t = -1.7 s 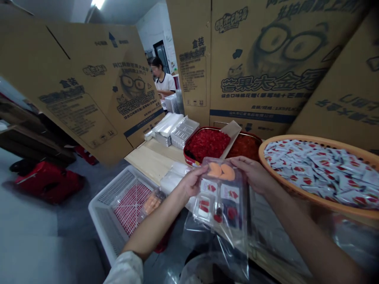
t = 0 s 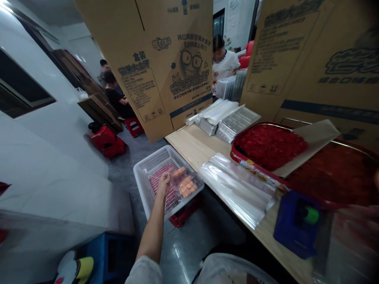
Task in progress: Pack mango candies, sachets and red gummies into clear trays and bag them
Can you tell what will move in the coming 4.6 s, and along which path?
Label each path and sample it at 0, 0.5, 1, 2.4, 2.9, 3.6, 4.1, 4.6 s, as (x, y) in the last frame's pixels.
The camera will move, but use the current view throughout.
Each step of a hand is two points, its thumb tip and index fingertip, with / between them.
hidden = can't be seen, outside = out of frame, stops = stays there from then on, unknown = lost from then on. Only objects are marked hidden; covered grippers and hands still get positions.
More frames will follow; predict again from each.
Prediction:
left hand: (172, 174)/(170, 177) (173, 182)/(172, 174) (281, 214)/(289, 212) unknown

